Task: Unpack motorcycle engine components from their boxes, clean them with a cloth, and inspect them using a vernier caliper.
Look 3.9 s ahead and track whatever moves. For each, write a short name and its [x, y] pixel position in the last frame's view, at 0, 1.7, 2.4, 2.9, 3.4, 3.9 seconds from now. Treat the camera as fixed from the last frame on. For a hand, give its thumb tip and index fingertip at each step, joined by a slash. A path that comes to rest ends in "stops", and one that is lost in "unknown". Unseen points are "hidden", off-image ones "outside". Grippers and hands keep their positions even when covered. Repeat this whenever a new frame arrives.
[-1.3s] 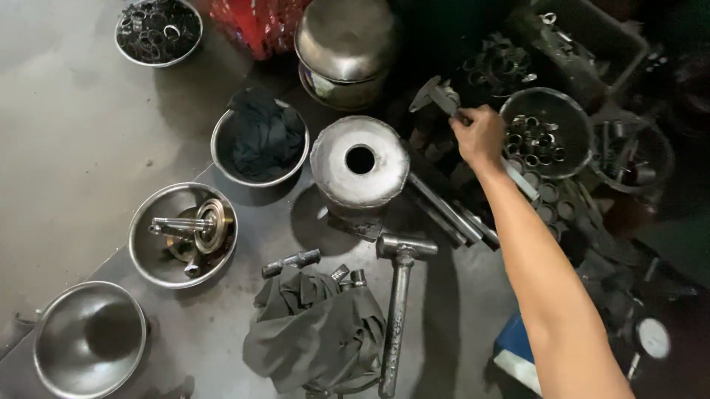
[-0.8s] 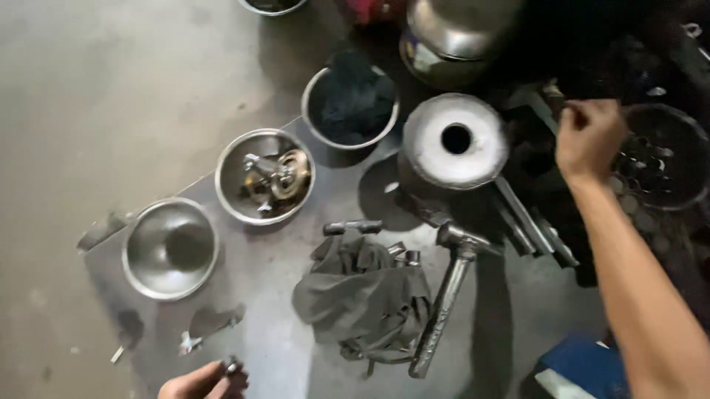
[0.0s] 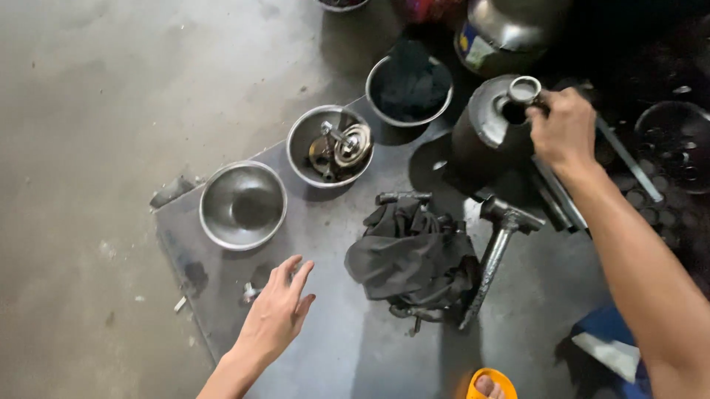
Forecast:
gray cloth: [410, 257] [447, 69] [412, 93] stops
large connecting rod: [539, 100] hidden hidden [528, 119] stops
small connecting rod: [257, 293] [277, 284] [292, 292] [262, 229] [268, 220] [268, 229]
left hand: [311, 299]/[308, 262] [264, 296]/[261, 279] [282, 298]/[285, 291] [257, 261]/[239, 240] [243, 300]/[228, 281] [254, 298]/[246, 279]
right hand: [528, 112]/[537, 100] [466, 60]/[470, 42] [342, 273]/[335, 251] [249, 231]/[261, 226] [259, 228]/[267, 224] [272, 235]/[282, 232]

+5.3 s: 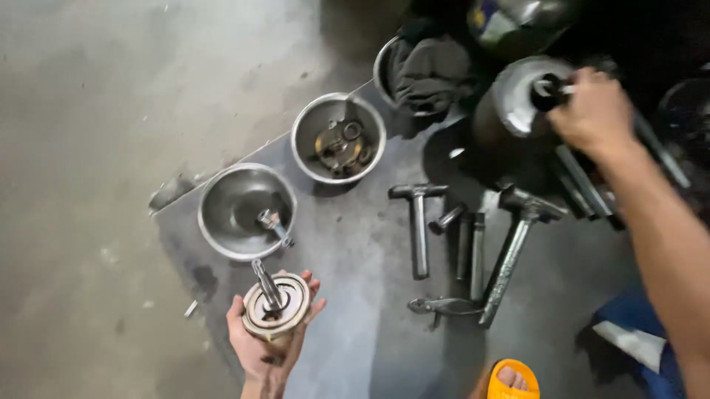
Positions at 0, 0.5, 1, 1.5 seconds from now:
large connecting rod: [566, 92] outside hidden hidden
right hand: [547, 114]/[577, 81] outside unknown

